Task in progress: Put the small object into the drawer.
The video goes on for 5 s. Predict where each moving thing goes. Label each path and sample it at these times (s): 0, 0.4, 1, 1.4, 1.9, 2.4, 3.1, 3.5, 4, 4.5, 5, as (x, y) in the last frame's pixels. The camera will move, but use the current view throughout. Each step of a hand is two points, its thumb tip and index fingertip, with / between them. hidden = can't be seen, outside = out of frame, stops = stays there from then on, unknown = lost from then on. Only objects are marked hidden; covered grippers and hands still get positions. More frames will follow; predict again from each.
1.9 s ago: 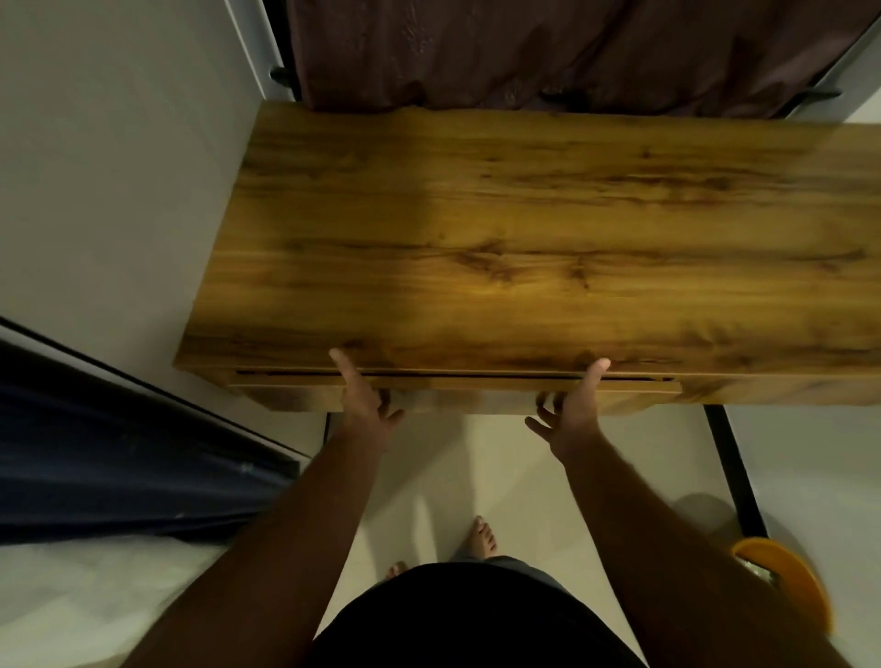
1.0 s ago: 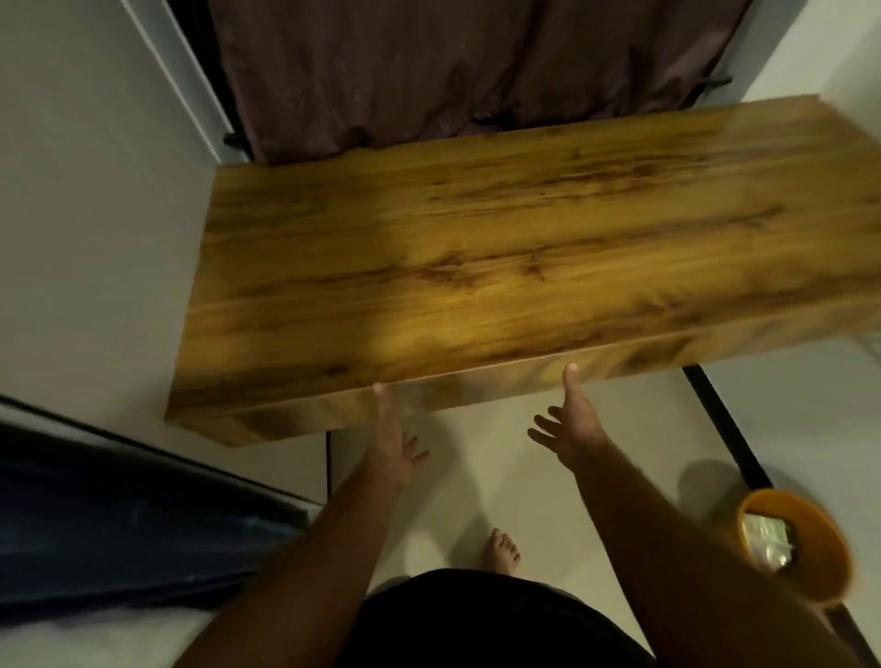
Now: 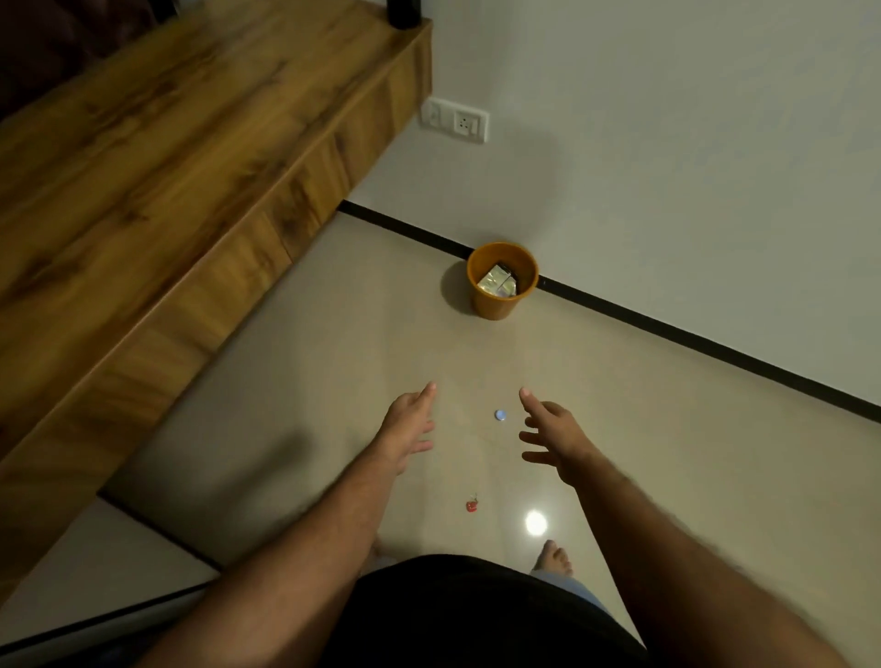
small red keychain: (472, 505) (472, 505) (472, 505) (472, 505) (472, 505) (472, 505) (472, 505) (472, 477) hidden hidden hidden
small round blue container: (500, 415) (500, 415) (500, 415) (500, 415) (500, 415) (500, 415) (500, 415) (505, 425) (513, 440) (486, 412) (420, 340)
left hand: (434, 383)/(436, 400) (548, 435)/(542, 440) (535, 454)/(537, 465) (534, 473)/(541, 481) (558, 484)/(546, 493) (512, 487)/(491, 492) (484, 493)/(463, 499) (472, 476)/(472, 475) (493, 476)/(493, 463) (459, 424)/(471, 426) (386, 385)/(396, 372)
right hand: (521, 389)/(519, 409) (643, 421)/(632, 441) (635, 433)/(636, 446) (610, 421)/(618, 430) (581, 431)/(591, 433) (540, 452)/(540, 445) (501, 447)/(491, 435) (504, 424)/(494, 416) (517, 448)/(511, 441) (485, 421)/(481, 412) (421, 355)/(412, 344)

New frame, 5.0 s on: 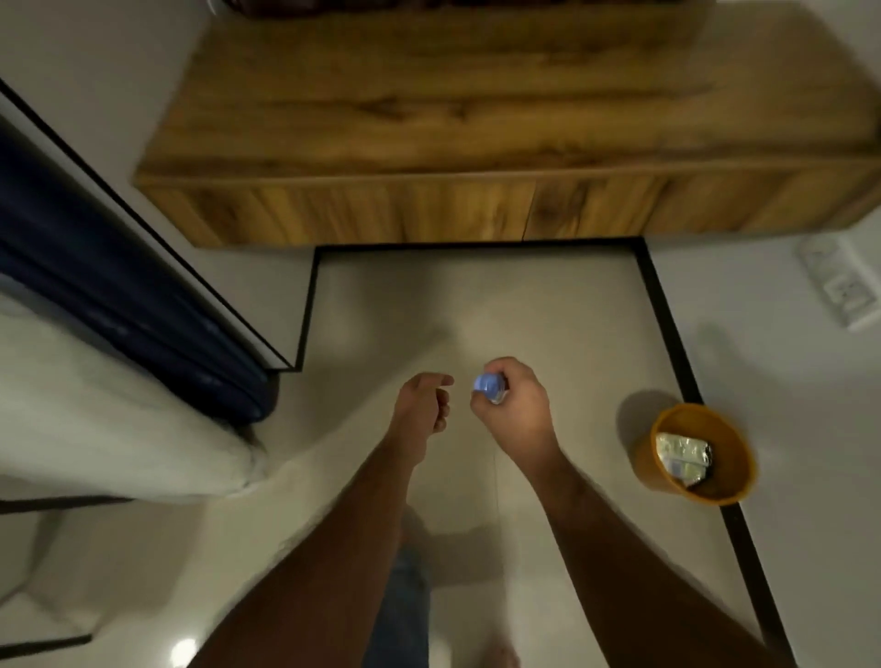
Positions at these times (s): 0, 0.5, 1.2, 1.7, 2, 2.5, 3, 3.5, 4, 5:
wooden desk drawer: (365, 212) (365, 212) (365, 212) (365, 212) (365, 212) (375, 227) (353, 220) (352, 231) (342, 244) (342, 244)
small red keychain: hidden hidden hidden (353, 151) (350, 150) (350, 150) (350, 150) (350, 150) (350, 150) (403, 237)
small round blue container: (490, 387) (430, 204) (438, 146) (437, 146) (437, 146) (437, 146) (437, 146) (437, 146) (437, 146) (435, 220)
left hand: (436, 384)/(453, 386) (346, 225)/(352, 207) (349, 150)/(364, 142) (360, 144)/(356, 130) (293, 209)/(323, 227) (279, 218)/(321, 227) (343, 232)/(357, 242) (387, 240)/(392, 236) (353, 167)/(355, 161) (408, 245)/(411, 235)
right hand: (479, 398)/(482, 383) (418, 212)/(430, 203) (436, 151)/(444, 142) (444, 180)/(444, 196) (460, 227)/(436, 256) (468, 226)/(439, 237) (433, 232)/(427, 242) (402, 243)/(418, 246) (425, 171)/(439, 150) (431, 227)/(437, 224)

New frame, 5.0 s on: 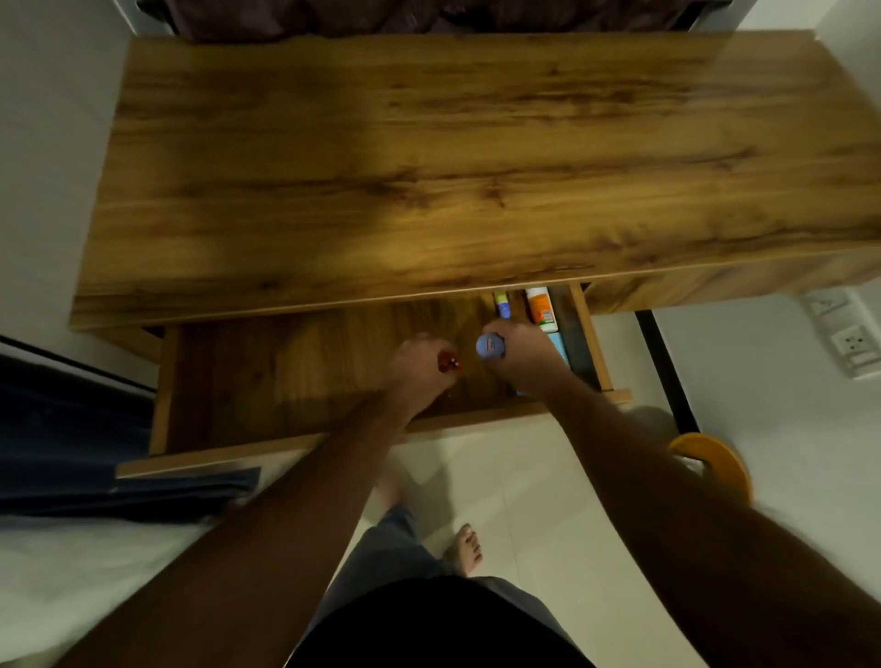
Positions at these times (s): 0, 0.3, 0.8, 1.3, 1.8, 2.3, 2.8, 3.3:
wooden desk drawer: (372, 379) (372, 379) (372, 379) (372, 379) (372, 379) (389, 375) (390, 336) (385, 319)
small red keychain: (447, 361) (446, 383) (443, 387) (446, 399) (446, 399) (446, 399) hidden hidden
small round blue container: (490, 346) (488, 372) (482, 380) (491, 385) (491, 385) (491, 385) (491, 385) hidden
left hand: (456, 373)/(455, 355) (452, 392)/(449, 375) (450, 392)/(442, 371) (445, 359)/(437, 355) (303, 436)/(313, 453) (272, 376)/(298, 397) (274, 288)/(304, 324) (313, 265)/(302, 303)
right hand: (486, 355)/(488, 345) (487, 369)/(494, 367) (478, 375)/(487, 369) (492, 363)/(500, 346) (561, 406)/(534, 427) (551, 352)/(516, 372) (523, 276)/(490, 312) (501, 254)/(491, 289)

